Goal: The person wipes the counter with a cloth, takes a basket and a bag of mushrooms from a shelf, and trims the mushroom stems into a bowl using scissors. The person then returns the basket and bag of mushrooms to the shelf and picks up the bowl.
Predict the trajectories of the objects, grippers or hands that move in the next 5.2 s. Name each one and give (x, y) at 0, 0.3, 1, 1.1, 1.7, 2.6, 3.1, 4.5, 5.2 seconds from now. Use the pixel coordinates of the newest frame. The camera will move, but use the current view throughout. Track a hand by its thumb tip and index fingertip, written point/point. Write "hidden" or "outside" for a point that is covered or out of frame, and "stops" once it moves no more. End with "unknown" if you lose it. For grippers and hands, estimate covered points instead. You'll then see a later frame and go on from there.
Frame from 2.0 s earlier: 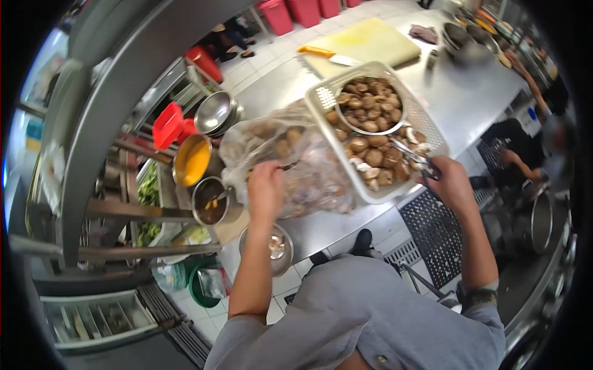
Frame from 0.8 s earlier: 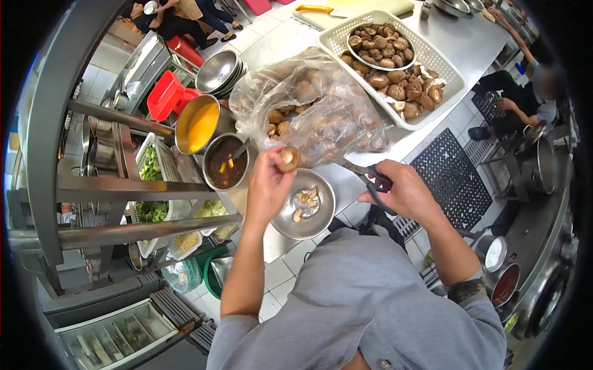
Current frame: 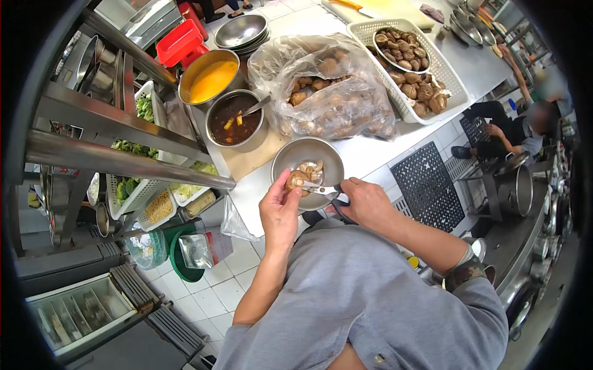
black-handled kitchen scissors: (326, 191) (356, 193) (313, 152) (335, 158) (446, 128) (478, 119) (445, 127) (348, 201) (322, 153)
brown shiitake mushroom: (296, 182) (284, 181) (260, 176) (262, 169) (432, 97) hidden hidden hidden hidden
brown shiitake mushroom: hidden hidden hidden hidden hidden hidden hidden (304, 186) (282, 182)
left hand: (298, 189)/(288, 170) (282, 183)/(275, 170) (262, 177)/(249, 163) (258, 169)/(242, 158) (432, 98)/(422, 85) (377, 67)/(372, 58) (296, 87)/(293, 84) (298, 186)/(293, 178) (273, 184)/(269, 174)
right hand: (331, 212)/(347, 194) (343, 211)/(359, 209) (323, 172)/(334, 166) (333, 172)/(343, 163) (446, 143)/(439, 139) (480, 124)/(472, 136) (450, 142)/(444, 146) (341, 214)/(355, 208) (319, 168)/(330, 160)

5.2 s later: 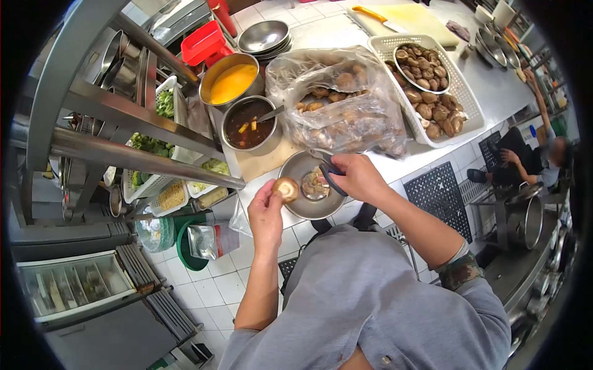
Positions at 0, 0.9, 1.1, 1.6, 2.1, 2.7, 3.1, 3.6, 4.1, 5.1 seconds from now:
black-handled kitchen scissors: (326, 166) (444, 151) (459, 151) (461, 89) (470, 113) (425, 153) (381, 170) (339, 197) (349, 206) (435, 175)
brown shiitake mushroom: (286, 190) (433, 110) (436, 109) (439, 103) hidden hidden hidden hidden hidden hidden
brown shiitake mushroom: hidden hidden hidden hidden hidden hidden (330, 140) (314, 186) (299, 183) (417, 136)
left hand: (277, 191)/(275, 181) (430, 111)/(425, 100) (432, 105)/(427, 98) (440, 98)/(437, 93) (335, 95)/(331, 93) (323, 101)/(323, 95) (320, 144)/(326, 132) (309, 186)/(320, 185) (298, 186)/(297, 175) (417, 134)/(415, 125)
right hand: (322, 181)/(334, 174) (436, 162)/(439, 166) (455, 157)/(457, 168) (455, 100)/(456, 106) (460, 117)/(463, 122) (420, 172)/(425, 171) (381, 193)/(401, 177) (341, 215)/(359, 201) (340, 227)/(355, 223) (432, 190)/(437, 196)

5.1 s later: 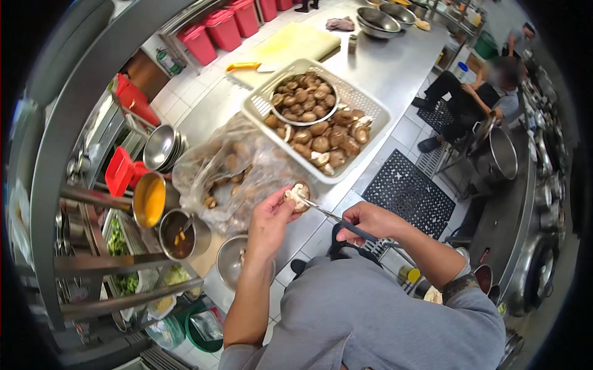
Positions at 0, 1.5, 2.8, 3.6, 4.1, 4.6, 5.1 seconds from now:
black-handled kitchen scissors: (337, 219) (287, 227) (271, 275) (347, 197) (395, 153) (368, 170) (314, 228)
brown shiitake mushroom: hidden (221, 198) (223, 265) (314, 173) hidden hidden hidden
left hand: (293, 198)/(294, 185) (217, 202)/(214, 195) (217, 270)/(218, 259) (304, 175)/(305, 167) (331, 120)/(320, 117) (235, 182)/(226, 172) (225, 211)/(211, 194)
right hand: (337, 238)/(349, 236) (286, 244)/(299, 224) (268, 296)/(286, 281) (343, 214)/(356, 216) (393, 161)/(396, 174) (360, 181)/(366, 183) (311, 250)/(328, 235)

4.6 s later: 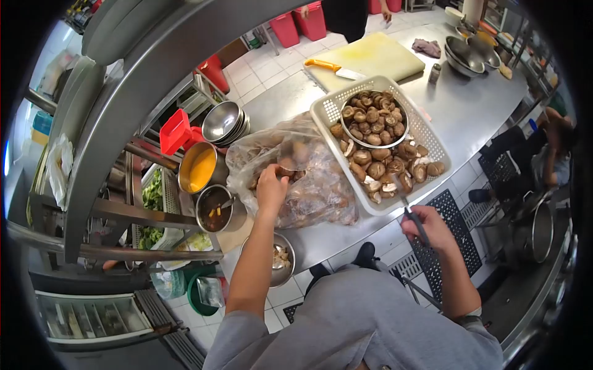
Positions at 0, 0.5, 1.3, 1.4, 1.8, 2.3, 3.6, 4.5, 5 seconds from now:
black-handled kitchen scissors: (412, 216) (342, 254) (276, 271) (278, 274) (288, 284) (327, 264) (429, 190) (287, 251) (279, 276)
brown shiitake mushroom: hidden (262, 201) (249, 262) (254, 265) (249, 260) (297, 236) hidden hidden hidden
brown shiitake mushroom: hidden hidden hidden hidden hidden hidden hidden (261, 235) (259, 269)
left hand: (285, 180)/(279, 167) (267, 208)/(259, 187) (246, 267)/(250, 255) (249, 271)/(255, 260) (242, 264)/(248, 254) (287, 241)/(293, 227) (298, 177)/(296, 171) (252, 241)/(261, 234) (252, 271)/(259, 268)
right hand: (401, 225)/(406, 227) (331, 273)/(352, 264) (274, 288)/(293, 277) (276, 290)/(295, 282) (280, 305)/(295, 292) (310, 279)/(327, 273) (415, 194)/(416, 197) (290, 269)/(307, 256) (278, 292)/(298, 284)

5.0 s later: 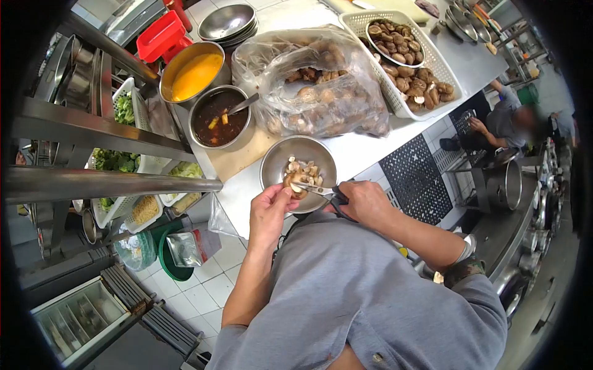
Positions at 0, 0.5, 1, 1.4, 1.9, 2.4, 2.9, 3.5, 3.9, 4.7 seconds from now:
black-handled kitchen scissors: (324, 191) (350, 198) (400, 171) (435, 143) (453, 133) (436, 129) (350, 154) (336, 182) (331, 184) (352, 190)
brown shiitake mushroom: (296, 186) (308, 175) (366, 137) (411, 112) hidden hidden hidden hidden hidden hidden
dark brown shiitake mushroom: hidden hidden hidden hidden hidden hidden (308, 145) (291, 167) (297, 173) (291, 168)
left hand: (288, 189)/(293, 185) (300, 180)/(302, 166) (360, 141)/(361, 129) (406, 108)/(406, 107) (344, 73)/(337, 69) (312, 73)/(308, 63) (302, 146)/(304, 147) (283, 167)/(287, 168) (291, 171)/(293, 173) (284, 167)/(285, 164)
right hand: (327, 212)/(348, 199) (347, 223)/(346, 207) (392, 188)/(397, 185) (437, 155)/(438, 165) (453, 142)/(451, 147) (435, 144)/(436, 145) (359, 177)/(374, 157) (345, 202)/(359, 183) (333, 203)/(349, 183) (351, 211)/(354, 204)

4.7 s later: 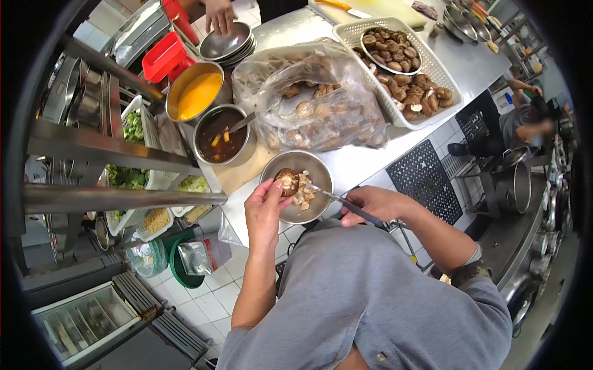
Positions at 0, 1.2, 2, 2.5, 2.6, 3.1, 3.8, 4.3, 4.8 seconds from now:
black-handled kitchen scissors: (345, 203) (454, 130) (437, 149) (339, 176) (330, 183) (328, 218) (304, 194) (317, 195) (327, 215)
light brown shiitake mushroom: hidden hidden hidden (301, 167) (296, 176) (296, 199) (297, 214) (266, 198) (285, 191)
left hand: (278, 182)/(281, 179) (428, 93)/(421, 87) (297, 92)/(294, 88) (293, 170)/(298, 168) (288, 180)/(292, 177) (284, 197)/(289, 198) (287, 208)/(289, 201) (256, 202)/(257, 192) (273, 198)/(273, 186)
right hand: (342, 223)/(349, 215) (454, 138)/(452, 150) (432, 161)/(430, 164) (344, 199)/(360, 177) (336, 205)/(352, 182) (321, 231)/(336, 225) (302, 202)/(306, 192) (312, 214)/(325, 199) (329, 247)/(325, 221)

